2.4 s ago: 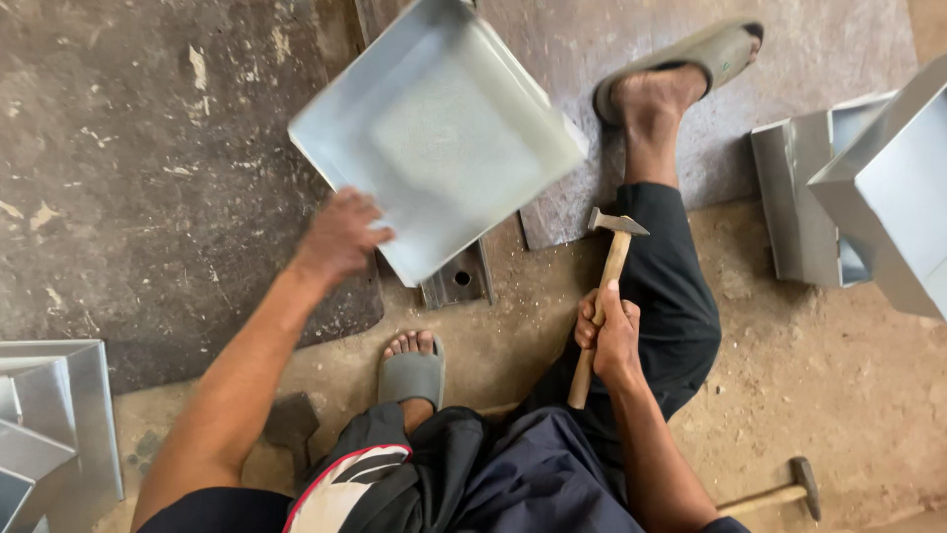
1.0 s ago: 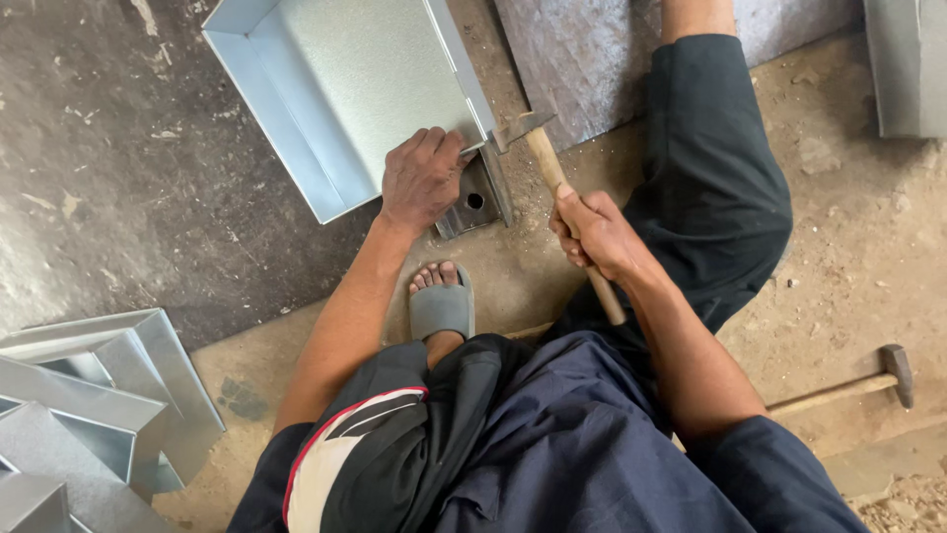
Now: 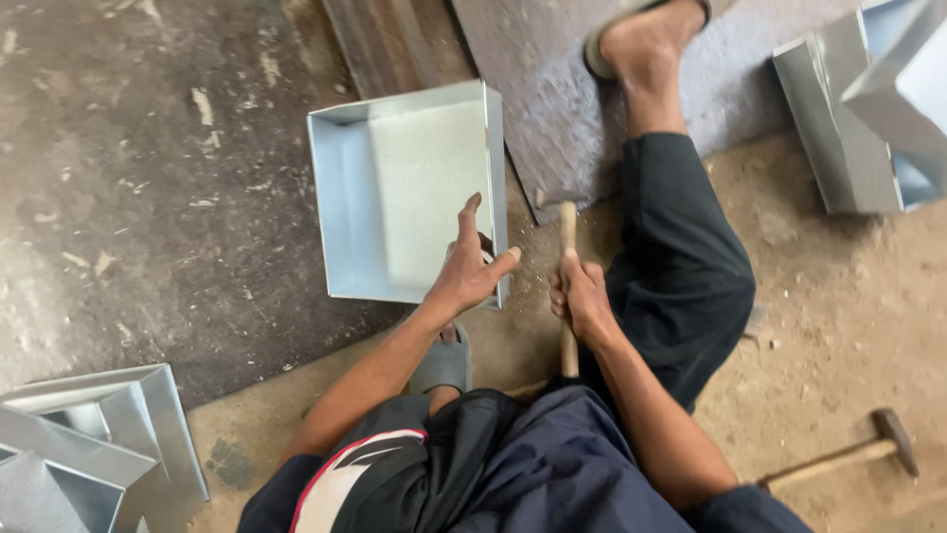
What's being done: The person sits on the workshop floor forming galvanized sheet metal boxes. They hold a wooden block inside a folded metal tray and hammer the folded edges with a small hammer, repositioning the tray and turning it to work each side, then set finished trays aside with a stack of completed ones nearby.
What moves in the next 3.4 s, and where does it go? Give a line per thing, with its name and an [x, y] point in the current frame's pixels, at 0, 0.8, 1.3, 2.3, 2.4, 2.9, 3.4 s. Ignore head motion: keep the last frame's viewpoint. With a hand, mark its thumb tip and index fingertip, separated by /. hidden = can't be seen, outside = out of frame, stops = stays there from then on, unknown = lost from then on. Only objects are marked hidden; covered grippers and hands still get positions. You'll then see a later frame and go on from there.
galvanized sheet metal tray: [407, 195] [393, 216] [394, 219] [365, 171] stops
small wooden-handled hammer: [568, 266] [524, 175] [507, 176] [573, 268] [581, 261] [576, 248] [552, 255]
left hand: [510, 247]/[471, 186] [486, 198]/[480, 153] [486, 200]/[482, 159] [459, 236]/[456, 229] [473, 224]/[469, 219] [474, 215]/[468, 213] [470, 216]/[462, 214]
right hand: [568, 246]/[563, 277] [517, 159]/[509, 200] [511, 151]/[506, 199] [576, 253]/[571, 292] [581, 240]/[573, 280] [566, 240]/[563, 283] [549, 249]/[546, 287]

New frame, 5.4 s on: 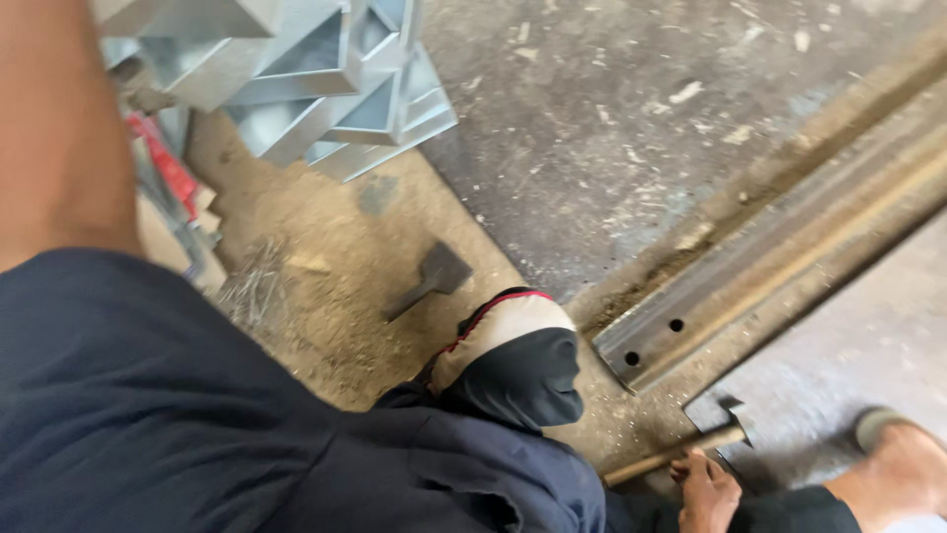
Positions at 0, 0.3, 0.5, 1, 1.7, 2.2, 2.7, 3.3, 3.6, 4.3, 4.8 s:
galvanized sheet metal tray: hidden hidden outside outside outside [817, 351] [641, 242] [672, 246] [663, 244] [679, 232] [636, 245]
small wooden-handled hammer: [688, 449] [704, 448] [721, 456] stops
right hand: [698, 435]/[686, 438] [733, 438]/[713, 452] outside outside outside [754, 481]/[788, 470] [698, 353]/[751, 355] [716, 364]/[754, 359] [717, 365]/[753, 351] [718, 362]/[749, 359] [723, 387]/[719, 380]

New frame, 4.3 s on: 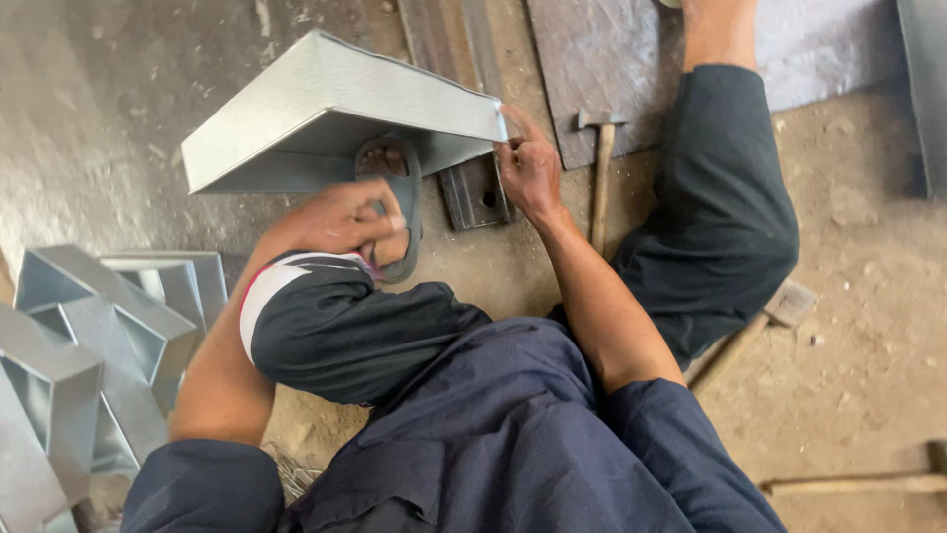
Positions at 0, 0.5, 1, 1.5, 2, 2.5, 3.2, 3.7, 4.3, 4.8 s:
galvanized sheet metal tray: [343, 118] [352, 161] [350, 169] [352, 160] [353, 197] [352, 207] stops
small wooden-handled hammer: [602, 175] [602, 175] [602, 175] [602, 175] [602, 175] [616, 195] [606, 206] [612, 199] [570, 227] [568, 214]
left hand: [391, 224]/[382, 226] [373, 343]/[380, 347] [343, 325]/[353, 325] [393, 217]/[374, 194] [482, 197]/[479, 142] [491, 198]/[486, 145] [493, 198]/[489, 146] [494, 197]/[489, 145] stops
right hand: [495, 136]/[501, 106] [528, 140]/[526, 137] [503, 125]/[510, 147] [499, 117]/[505, 142] [500, 125]/[506, 152] [592, 207]/[612, 202] [598, 210]/[580, 247] [607, 204]/[584, 240] [582, 235]/[564, 268] [579, 224]/[563, 253]

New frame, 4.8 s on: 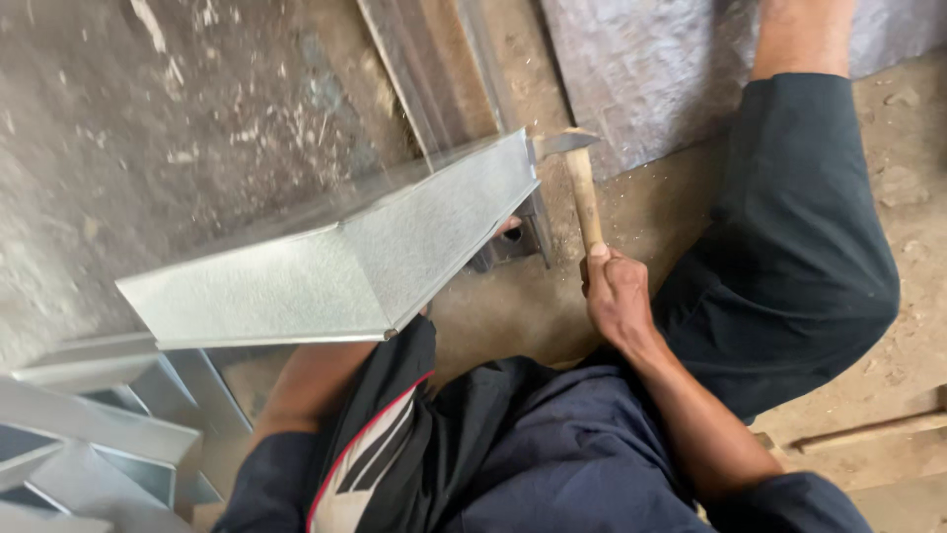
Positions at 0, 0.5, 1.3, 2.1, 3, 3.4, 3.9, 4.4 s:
galvanized sheet metal tray: [337, 259] [340, 259] [335, 254] [343, 226] [409, 116] [432, 145] [422, 159] [423, 146]
small wooden-handled hammer: [587, 215] [589, 206] [632, 219] [603, 207] [584, 161] stops
dark flat metal block with handle: hidden hidden hidden hidden [415, 374] [424, 320] [444, 160] [469, 135]
left hand: [512, 208]/[499, 148] [512, 210]/[498, 151] [512, 209]/[498, 150] [516, 218]/[506, 151] [399, 418]/[401, 396] [409, 355]/[412, 343] [442, 220]/[415, 149] [497, 168]/[439, 104]
right hand: [616, 242]/[597, 272] [612, 233]/[596, 271] [615, 257]/[597, 287] [597, 227]/[605, 247] [479, 151]/[509, 144] [481, 149]/[522, 152] [492, 171]/[516, 165] [503, 162]/[519, 144]

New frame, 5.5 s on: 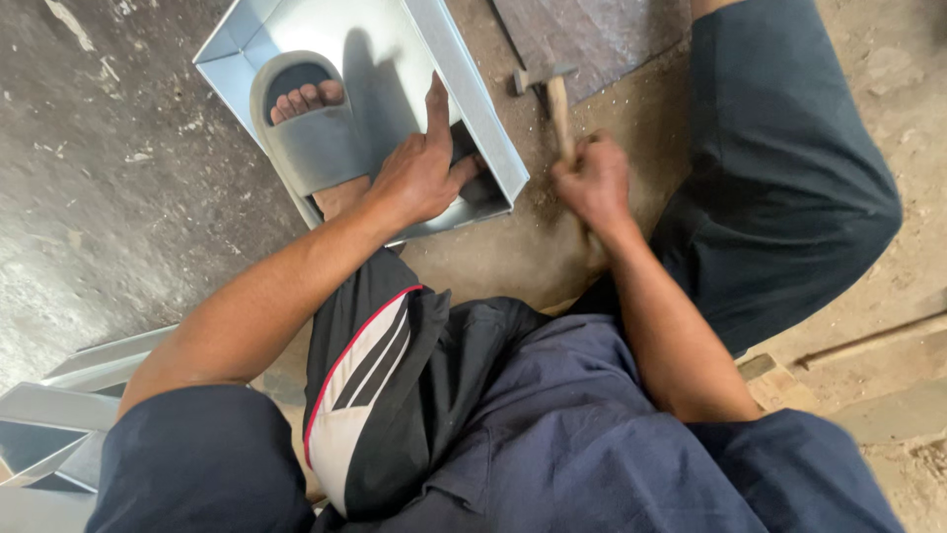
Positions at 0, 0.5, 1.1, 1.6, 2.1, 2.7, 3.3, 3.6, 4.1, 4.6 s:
galvanized sheet metal tray: [363, 104] [364, 111] [368, 100] [369, 91] [368, 88] [362, 110] [370, 98] [366, 110] [366, 110] [371, 84]
small wooden-handled hammer: [567, 148] [645, 215] [588, 231] [595, 209] [606, 194] [583, 221] [626, 223] [632, 230] [598, 249] [563, 274]
left hand: [478, 161]/[424, 76] [479, 162]/[424, 71] [477, 164]/[425, 75] [478, 163]/[428, 76] [475, 166]/[428, 82] [474, 167]/[429, 85] [472, 171]/[425, 85] [473, 166]/[427, 81] [476, 162]/[428, 77] [477, 153]/[421, 55]
right hand: [554, 160]/[574, 168] [629, 235]/[614, 285] [617, 241]/[602, 284] [613, 226]/[595, 262] [610, 215]/[591, 252] [601, 236]/[587, 271] [612, 260]/[596, 294] [602, 266]/[589, 305] [595, 279]/[589, 318] [583, 259]/[570, 268]

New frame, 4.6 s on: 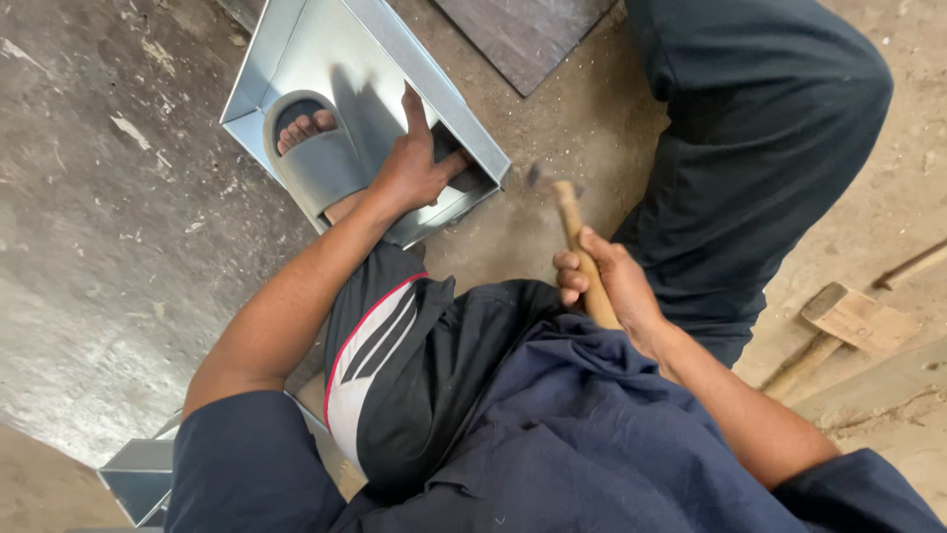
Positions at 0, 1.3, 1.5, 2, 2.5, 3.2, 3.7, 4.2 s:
galvanized sheet metal tray: [363, 118] [355, 100] [352, 102] [370, 165] [372, 162] [384, 166] [387, 177] [386, 174]
small wooden-handled hammer: [580, 249] [579, 160] [539, 83] [544, 96] [544, 96] [550, 110] [547, 73] [544, 92]
dark flat metal block with handle: [456, 160] [445, 149] [416, 132] [427, 192] [360, 133] [349, 81] stops
left hand: [468, 154]/[400, 83] [453, 117]/[390, 49] [429, 114]/[376, 34] [447, 186]/[402, 142] [366, 89]/[346, 102] [366, 81]/[317, 42] [370, 71]/[322, 46] [372, 52]/[328, 46]
right hand: [590, 224]/[580, 237] [562, 138]/[570, 180] [498, 119]/[529, 92] [466, 188]/[449, 102] [429, 161]/[431, 91] [536, 142]/[566, 116] [552, 103]/[569, 130] [535, 101]/[549, 131]

